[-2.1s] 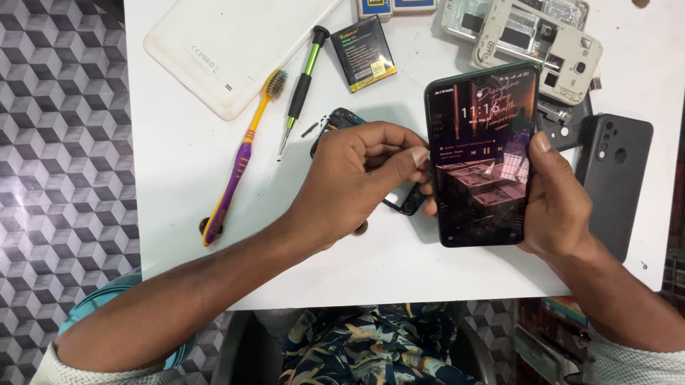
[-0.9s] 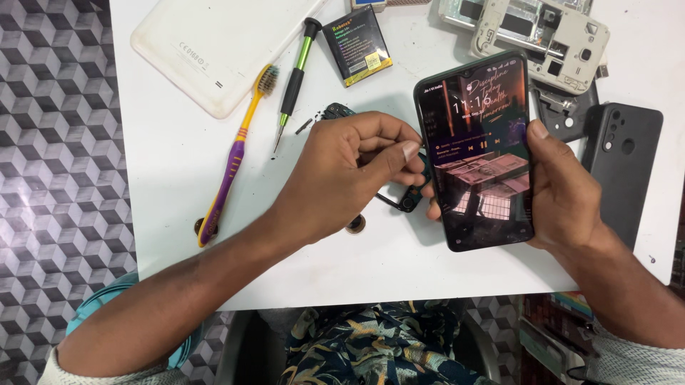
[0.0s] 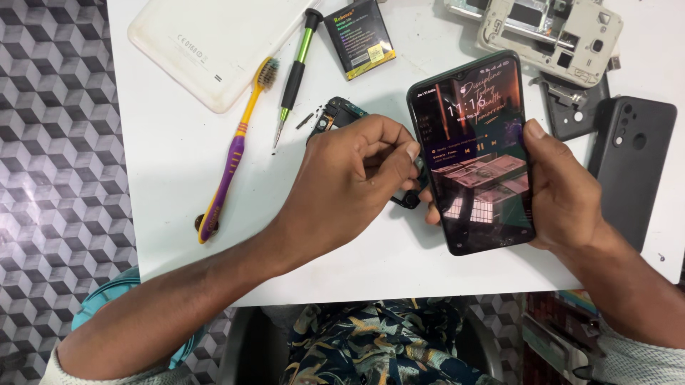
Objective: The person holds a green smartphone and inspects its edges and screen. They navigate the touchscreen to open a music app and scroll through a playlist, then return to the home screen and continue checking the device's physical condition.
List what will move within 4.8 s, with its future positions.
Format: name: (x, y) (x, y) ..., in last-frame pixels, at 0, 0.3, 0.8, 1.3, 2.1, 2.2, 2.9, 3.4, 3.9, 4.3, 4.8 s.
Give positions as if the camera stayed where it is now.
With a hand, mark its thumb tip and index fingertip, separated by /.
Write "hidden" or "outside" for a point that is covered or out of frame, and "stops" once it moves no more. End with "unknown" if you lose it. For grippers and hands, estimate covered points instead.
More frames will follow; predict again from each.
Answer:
green smartphone: (473, 153) (476, 154) (473, 162) (464, 159) (458, 157) (464, 151) (475, 152) (470, 162) (472, 163) (475, 155) (488, 127)
left hand: (414, 154)/(410, 162) (419, 148)/(421, 150) (422, 161)/(416, 157) (410, 162)/(409, 165) (413, 164)/(409, 166) (410, 165)/(404, 170) (406, 155)/(406, 160) (411, 157)/(411, 156) (405, 152)/(399, 155) (411, 142)/(414, 142) (407, 132)/(399, 128)
right hand: (532, 129)/(460, 142) (522, 117)/(445, 131) (515, 122)/(449, 135) (517, 120)/(464, 138) (506, 125)/(463, 155) (508, 121)/(470, 151) (528, 123)/(475, 152) (521, 121)/(464, 154) (523, 121)/(461, 154) (533, 119)/(469, 138) (542, 114)/(484, 127)

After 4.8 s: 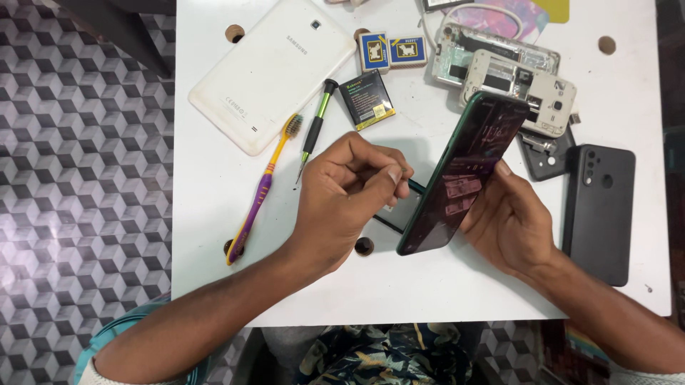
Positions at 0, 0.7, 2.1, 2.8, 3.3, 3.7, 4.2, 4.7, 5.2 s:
green smartphone: (462, 171) (475, 175) (478, 191) (492, 174) (481, 181) (503, 219) (496, 224) stops
left hand: (396, 172)/(390, 169) (408, 184)/(422, 171) (424, 195)/(436, 192) (448, 192)/(444, 180) (443, 203)/(444, 191) (473, 262)/(482, 253) (477, 247)/(480, 236) (481, 248)/(486, 241) (481, 250)/(487, 245)
right hand: (502, 160)/(459, 171) (545, 155)/(450, 172) (548, 155)/(477, 197) (568, 171)/(485, 145) (588, 160)/(493, 143) (572, 174)/(502, 203) (569, 181)/(496, 215) (557, 185)/(484, 217) (560, 189)/(485, 219)

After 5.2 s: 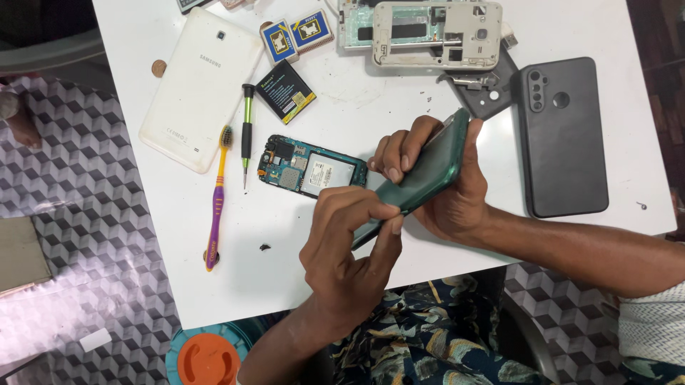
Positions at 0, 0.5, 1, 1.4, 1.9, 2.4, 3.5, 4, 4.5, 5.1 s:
left hand: (398, 213)/(386, 209) (399, 217)/(384, 212) (400, 218)/(385, 212) (400, 224)/(383, 215) (397, 222)/(385, 218) (394, 223)/(377, 215) (384, 226)/(376, 221) (385, 224)/(377, 214) (393, 227)/(386, 212) (386, 225)/(378, 211)
right hand: (486, 123)/(419, 176) (484, 130)/(415, 179) (479, 136)/(412, 180) (477, 140)/(411, 183) (476, 141)/(411, 181) (474, 141)/(409, 178) (466, 147)/(406, 182) (466, 142)/(406, 178) (468, 134)/(407, 173) (467, 135)/(407, 173)

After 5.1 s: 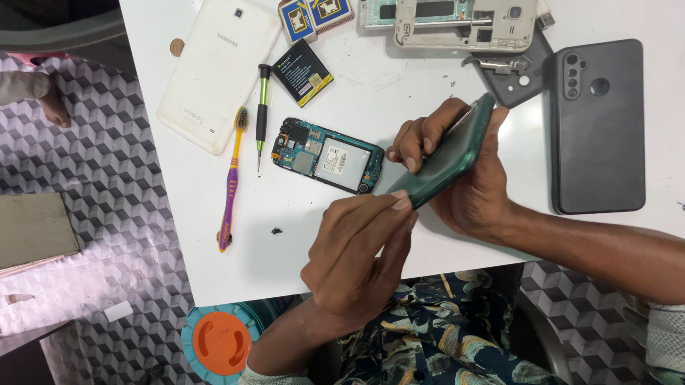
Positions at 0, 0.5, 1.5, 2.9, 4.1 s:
green smartphone: (437, 166) (435, 164) (436, 168) (427, 148) (420, 162)
left hand: (411, 216)/(403, 201) (410, 216)/(407, 204) (407, 222)/(410, 210) (406, 161)/(411, 140) (384, 158)/(399, 152)
right hand: (510, 119)/(437, 161) (506, 120)/(436, 163) (505, 122)/(438, 166) (501, 73)/(435, 115) (474, 87)/(434, 120)

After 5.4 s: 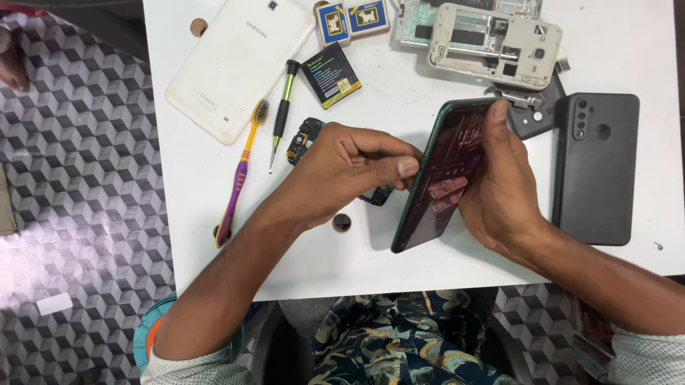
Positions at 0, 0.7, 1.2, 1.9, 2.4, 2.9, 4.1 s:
green smartphone: (443, 172) (446, 171) (448, 172) (444, 174) (477, 142) (463, 128) (459, 167)
left hand: (412, 169)/(420, 162) (415, 168)/(424, 161) (422, 178)/(426, 161) (414, 169)/(419, 169) (427, 177)/(444, 146) (411, 155)/(430, 124) (411, 175)/(456, 120)
right hand: (508, 106)/(448, 125) (507, 107)/(447, 131) (504, 103)/(452, 130) (503, 106)/(444, 132) (573, 72)/(494, 68) (570, 77)/(451, 101) (512, 126)/(419, 178)

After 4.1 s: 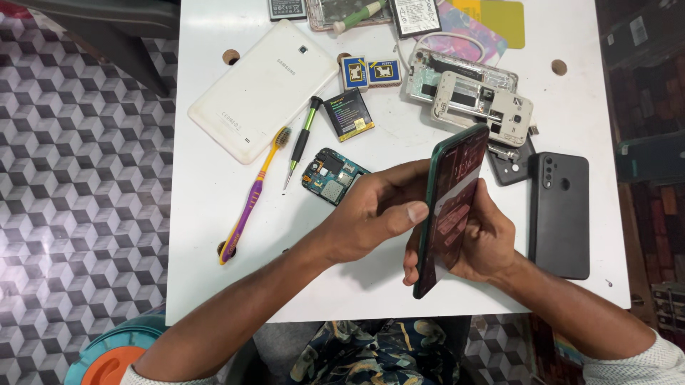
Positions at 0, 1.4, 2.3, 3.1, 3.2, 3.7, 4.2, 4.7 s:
green smartphone: (449, 207) (449, 206) (442, 209) (440, 206) (442, 205) (430, 195) (432, 184) (434, 182)
left hand: (422, 208)/(449, 170) (414, 220)/(444, 183) (407, 216)/(437, 188) (387, 189)/(437, 173) (390, 189)/(438, 174) (380, 179)/(430, 178) (427, 221)/(406, 133) (427, 220)/(408, 130)
right hand: (484, 181)/(413, 215) (483, 180)/(420, 197) (479, 191)/(416, 215) (481, 181)/(403, 209) (483, 179)/(402, 209) (469, 182)/(406, 194) (471, 183)/(417, 180) (472, 182)/(420, 179)

